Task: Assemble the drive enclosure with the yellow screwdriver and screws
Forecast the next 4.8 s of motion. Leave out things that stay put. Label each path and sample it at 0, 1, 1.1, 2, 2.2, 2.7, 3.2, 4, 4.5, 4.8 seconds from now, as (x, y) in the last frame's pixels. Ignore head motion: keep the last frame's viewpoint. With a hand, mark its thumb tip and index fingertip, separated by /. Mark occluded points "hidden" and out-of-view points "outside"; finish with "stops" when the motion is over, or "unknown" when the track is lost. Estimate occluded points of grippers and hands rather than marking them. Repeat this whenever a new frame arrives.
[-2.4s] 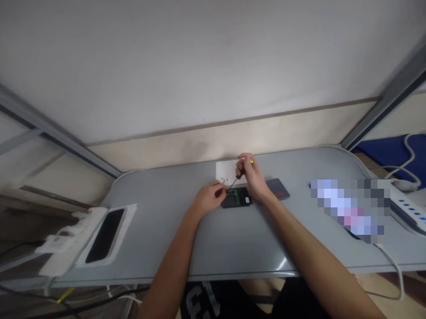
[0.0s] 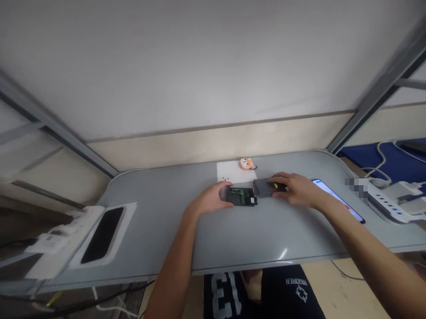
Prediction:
yellow and black screwdriver: (278, 186) (258, 184) (269, 163) (249, 171) (251, 170) (254, 171) (254, 172) (248, 172) (256, 168) (271, 168)
black drive enclosure with circuit board: (242, 197) (243, 195) (244, 194) (236, 189) (238, 188) (240, 186) (241, 185) (241, 186) (242, 186) (237, 187)
dark grey enclosure lid: (264, 188) (245, 192) (245, 192) (236, 185) (238, 184) (240, 182) (241, 182) (241, 183) (241, 182) (237, 184)
left hand: (234, 207)/(233, 187) (239, 209)/(238, 185) (239, 207)/(238, 187) (232, 195)/(232, 192) (233, 193)/(232, 193) (233, 187)/(234, 178) (227, 187)/(231, 185) (215, 179)/(222, 176) (235, 189)/(237, 183) (231, 187)/(234, 185)
right hand: (275, 192)/(268, 184) (248, 186)/(244, 178) (267, 158)/(259, 156) (254, 161)/(248, 172) (259, 159)/(251, 169) (262, 159)/(255, 168) (261, 161)/(255, 170) (253, 162)/(247, 172) (265, 159)/(257, 166) (278, 158)/(274, 163)

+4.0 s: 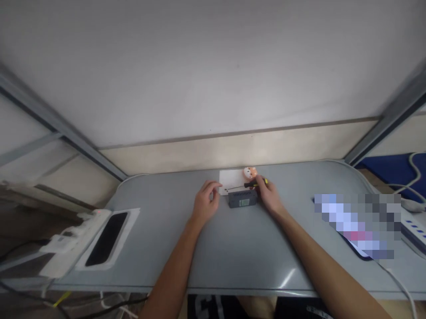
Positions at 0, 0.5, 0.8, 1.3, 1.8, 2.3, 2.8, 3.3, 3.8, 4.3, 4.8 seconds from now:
yellow and black screwdriver: (250, 184) (260, 181) (276, 182) (275, 183) (277, 182) (263, 181) (246, 186) (249, 183) (261, 179) (267, 176) (268, 177)
black drive enclosure with circuit board: (243, 199) (243, 199) (238, 201) (239, 199) (239, 199) (240, 201) (237, 201) (237, 201) (240, 202) (250, 213) (252, 210)
left hand: (215, 191)/(223, 188) (235, 203)/(238, 197) (231, 200)/(234, 199) (243, 201)/(248, 197) (240, 201)/(250, 198) (223, 195)/(232, 192) (219, 194)/(226, 190) (218, 195)/(225, 190) (233, 206)/(233, 198) (242, 214)/(244, 203) (245, 221)/(247, 208)
right hand: (256, 175)/(251, 184) (269, 172)/(261, 178) (284, 171)/(279, 176) (283, 172)/(278, 178) (285, 171)/(281, 176) (271, 172)/(265, 178) (252, 180)/(247, 185) (256, 176)/(250, 183) (272, 170)/(261, 176) (281, 168)/(270, 174) (280, 168)/(271, 173)

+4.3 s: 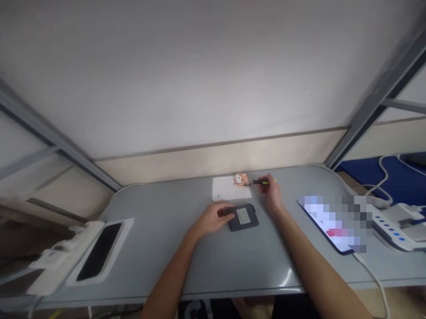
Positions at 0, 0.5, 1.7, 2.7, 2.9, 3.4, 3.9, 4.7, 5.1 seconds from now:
yellow and black screwdriver: (257, 182) (258, 182) (253, 191) (238, 192) (244, 187) (257, 187) (255, 189) (262, 184) (266, 182)
black drive enclosure with circuit board: (242, 217) (244, 214) (241, 211) (240, 212) (241, 212) (225, 210) (225, 210) (249, 218) (232, 209)
dark grey enclosure lid: hidden hidden (241, 212) (240, 212) (243, 213) (225, 210) (225, 210) (250, 218) (232, 208)
left hand: (235, 218)/(236, 208) (237, 225)/(239, 212) (224, 205)/(230, 207) (211, 200)/(218, 194) (232, 213)/(239, 206) (224, 209)/(228, 199) (231, 211)/(232, 202) (251, 223)/(254, 212) (226, 203)/(225, 202)
right hand: (269, 173)/(259, 179) (268, 173)/(260, 178) (260, 180)/(254, 188) (243, 185)/(239, 191) (250, 180)/(244, 186) (263, 177)/(260, 183) (259, 180)/(255, 186) (269, 176)/(264, 179) (274, 175)/(269, 179)

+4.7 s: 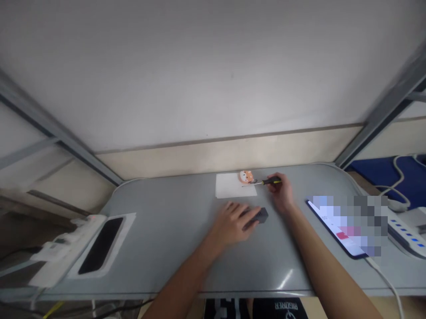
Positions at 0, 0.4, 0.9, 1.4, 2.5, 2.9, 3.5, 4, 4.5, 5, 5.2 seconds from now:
yellow and black screwdriver: (268, 182) (272, 180) (272, 220) (272, 215) (268, 221) (269, 219) (253, 216) (266, 213) (251, 213) (270, 211) (270, 211)
black drive enclosure with circuit board: (253, 217) (235, 207) (237, 211) stops
dark grey enclosure lid: (254, 217) (235, 206) (237, 210) stops
left hand: (255, 222)/(260, 211) (230, 200)/(228, 200) (229, 200)/(232, 203) (229, 198)/(231, 202) (232, 200)/(233, 205) (232, 200)/(234, 205) (233, 200)/(234, 205) (232, 200)/(233, 205) (231, 199)/(232, 205) (230, 200)/(231, 205) (240, 211)/(240, 212)
right hand: (276, 174)/(270, 177) (281, 173)/(275, 176) (268, 210)/(269, 224) (272, 205)/(268, 217) (267, 210)/(267, 224) (269, 208)/(268, 221) (252, 206)/(250, 217) (266, 203)/(264, 213) (252, 203)/(249, 214) (272, 198)/(269, 209) (271, 198)/(268, 210)

